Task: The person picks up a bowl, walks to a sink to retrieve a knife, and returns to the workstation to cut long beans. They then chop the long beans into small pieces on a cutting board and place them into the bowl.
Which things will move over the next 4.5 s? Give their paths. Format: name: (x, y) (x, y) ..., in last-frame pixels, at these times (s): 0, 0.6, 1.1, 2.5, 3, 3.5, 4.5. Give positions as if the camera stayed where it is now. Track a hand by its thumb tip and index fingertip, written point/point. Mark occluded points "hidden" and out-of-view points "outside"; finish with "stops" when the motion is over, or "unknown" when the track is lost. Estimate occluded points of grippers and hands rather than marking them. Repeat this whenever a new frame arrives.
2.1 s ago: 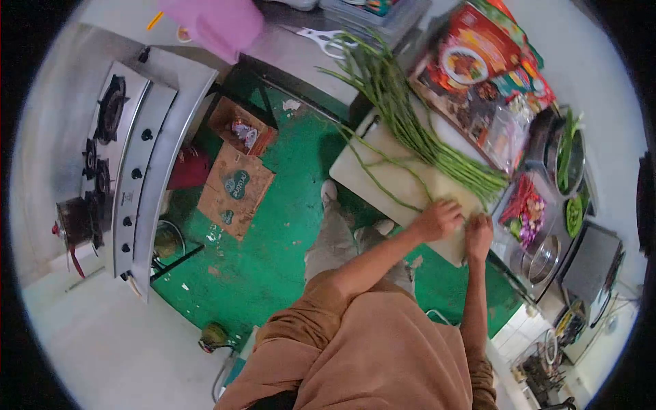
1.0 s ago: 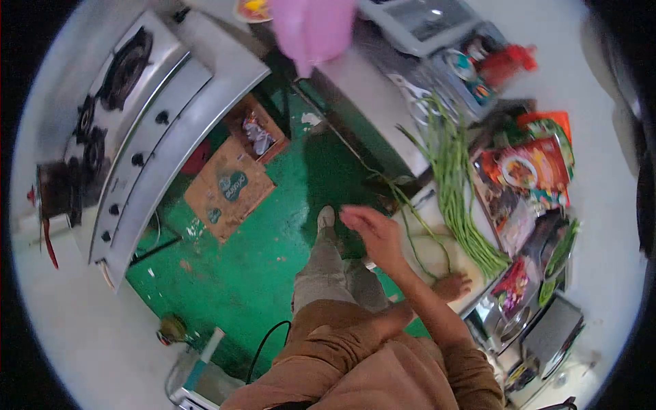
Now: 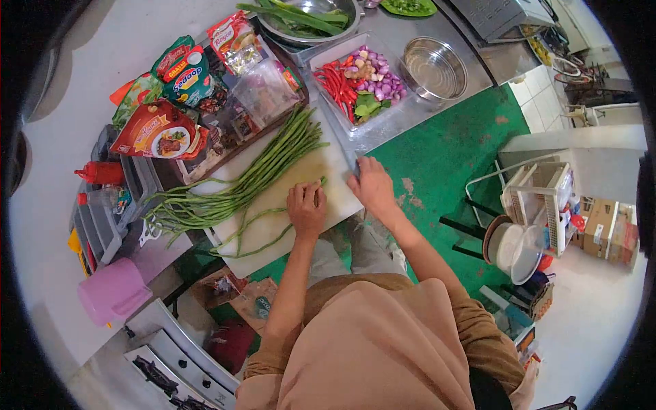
kitchen knife: (345, 146) (338, 208) (338, 206) (342, 200) (335, 203) (328, 209) (337, 207)
left hand: (319, 190)/(317, 183) (316, 193)/(313, 191) (308, 202)/(307, 198) (312, 190)/(311, 185) (302, 200)/(296, 193) (302, 203)/(300, 198) (307, 197)/(299, 187)
right hand: (350, 179)/(359, 160) (356, 239)/(354, 218) (357, 239)/(352, 219) (365, 235)/(357, 214) (360, 238)/(351, 217) (358, 245)/(347, 225) (364, 241)/(355, 220)

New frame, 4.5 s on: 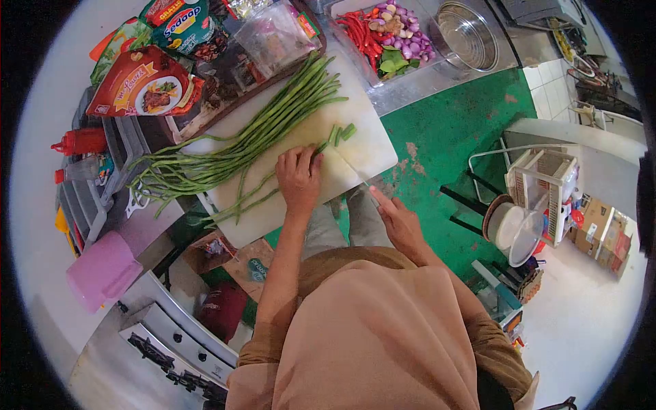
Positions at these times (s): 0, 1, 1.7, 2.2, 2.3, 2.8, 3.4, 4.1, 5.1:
kitchen knife: (355, 172) (338, 180) (333, 177) (354, 172) (350, 174) (338, 184) (330, 177) (343, 173) (326, 184)
small bunch of long beans: (269, 187) (260, 194) (260, 193) (269, 184) (268, 185) (259, 195) (258, 195) (254, 200) (251, 203)
left hand: (319, 159)/(311, 146) (304, 167)/(300, 161) (303, 168)/(301, 161) (318, 156)/(313, 148) (317, 156)/(310, 146) (305, 167)/(301, 159) (303, 167)/(300, 161) (305, 177)/(289, 157) (298, 173)/(292, 170)
right hand: (381, 211)/(373, 188) (367, 221)/(357, 198) (364, 217)/(353, 193) (376, 211)/(368, 187) (373, 212)/(364, 187) (364, 222)/(355, 199) (359, 216)/(349, 194) (366, 213)/(359, 189) (356, 224)/(344, 199)

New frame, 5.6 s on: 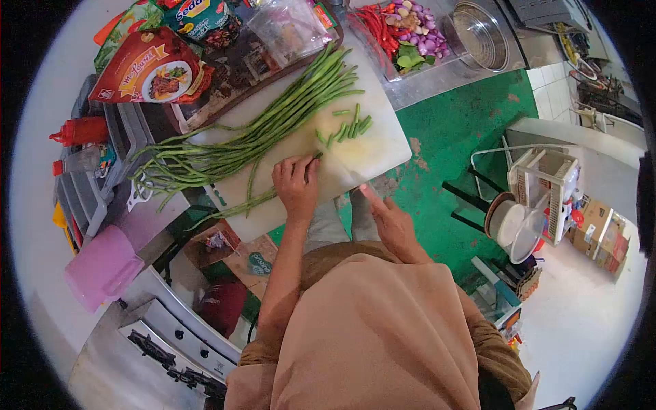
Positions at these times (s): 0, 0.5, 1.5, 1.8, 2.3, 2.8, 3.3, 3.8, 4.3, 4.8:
kitchen knife: (350, 172) (352, 173) (338, 174) (354, 167) (348, 171) (337, 180) (341, 171) (345, 176) (334, 181) (330, 174)
left hand: (316, 162)/(311, 157) (324, 161)/(313, 151) (310, 166)/(306, 162) (321, 158)/(315, 153) (308, 170)/(302, 162) (306, 169)/(302, 163) (310, 164)/(306, 159) (311, 165)/(303, 156) (303, 169)/(298, 164) (304, 169)/(298, 163)
right hand: (374, 212)/(364, 187) (375, 214)/(368, 189) (368, 212)/(358, 189) (377, 210)/(370, 186) (372, 213)/(364, 189) (365, 220)/(355, 196) (368, 212)/(358, 189) (371, 213)/(361, 191) (364, 221)/(353, 198) (363, 215)/(350, 192)

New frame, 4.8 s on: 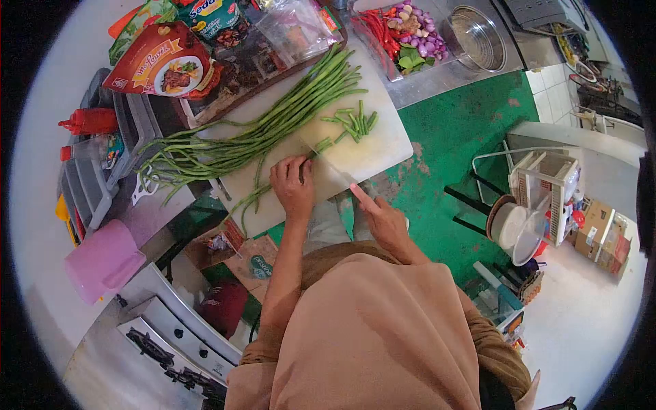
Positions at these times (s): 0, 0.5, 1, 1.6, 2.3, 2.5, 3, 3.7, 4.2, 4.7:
kitchen knife: (334, 169) (349, 166) (339, 173) (341, 169) (352, 165) (347, 171) (336, 166) (348, 165) (344, 172) (335, 166)
small bunch of long beans: (264, 189) (275, 182) (269, 186) (269, 186) (270, 185) (270, 185) (270, 184) (276, 177) (269, 182) (268, 182)
left hand: (309, 164)/(303, 158) (321, 154)/(314, 147) (310, 159)/(306, 154) (311, 157)/(307, 152) (311, 159)/(304, 149) (309, 159)/(305, 153) (308, 159)/(305, 153) (320, 149)/(314, 141) (308, 158)/(304, 151) (307, 158)/(304, 152)
right hand: (366, 210)/(354, 187) (372, 205)/(364, 182) (368, 213)/(357, 190) (370, 207)/(359, 184) (375, 204)/(367, 180) (373, 209)/(363, 184) (366, 206)/(355, 181) (375, 205)/(366, 180) (371, 209)/(361, 185) (364, 208)/(353, 182)

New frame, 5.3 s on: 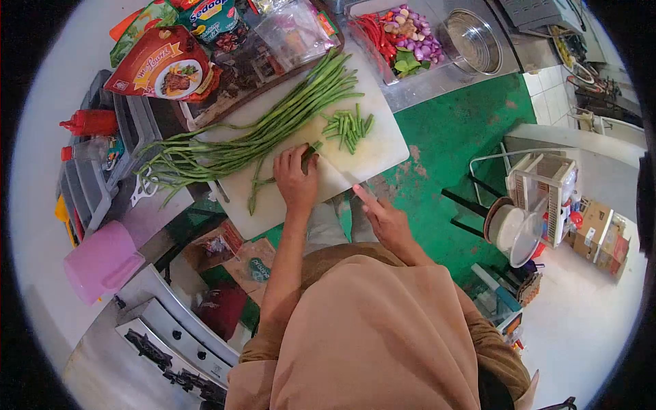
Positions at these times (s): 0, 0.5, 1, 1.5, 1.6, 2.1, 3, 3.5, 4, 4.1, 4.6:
kitchen knife: (340, 172) (335, 179) (326, 173) (342, 172) (340, 172) (335, 182) (342, 171) (337, 176) (324, 172) (322, 169) (338, 174)
small bunch of long beans: (273, 179) (302, 158) (300, 159) (310, 153) (309, 155) stops
left hand: (312, 158)/(306, 147) (300, 165)/(296, 159) (299, 166)/(296, 159) (315, 157)/(308, 148) (312, 159)/(305, 150) (303, 164)/(299, 159) (315, 157)/(307, 148) (300, 165)/(297, 160) (299, 166)/(297, 160) (299, 166)/(297, 160) (311, 161)/(303, 150)
right hand: (366, 209)/(358, 187) (363, 215)/(353, 192) (358, 212)/(345, 187) (368, 209)/(361, 187) (366, 210)/(357, 189) (364, 217)/(353, 194) (367, 208)/(359, 185) (366, 212)/(355, 189) (357, 210)/(345, 186) (353, 207)/(342, 184) (365, 211)/(355, 188)

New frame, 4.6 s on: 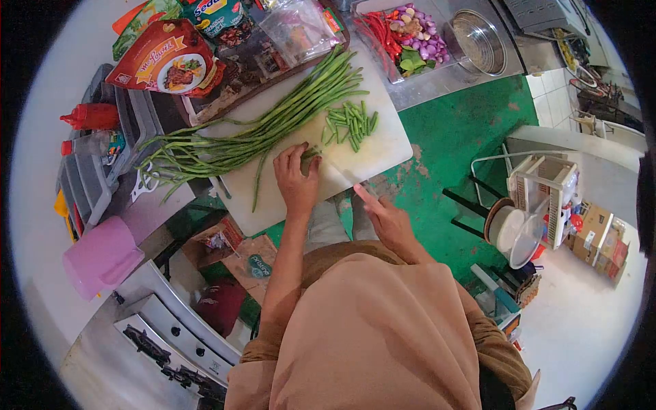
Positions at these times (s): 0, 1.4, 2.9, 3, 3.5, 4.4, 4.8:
kitchen knife: (341, 172) (344, 173) (340, 179) (342, 178) (346, 162) (325, 171) (334, 174)
short single piece of long bean: hidden hidden hidden hidden (292, 173) (292, 173) (304, 154)
left hand: (315, 158)/(307, 147) (296, 165)/(293, 160) (311, 164)/(305, 155) (310, 163)/(302, 155) (221, 218)/(216, 210) (224, 220)/(218, 219) (299, 167)/(296, 163)

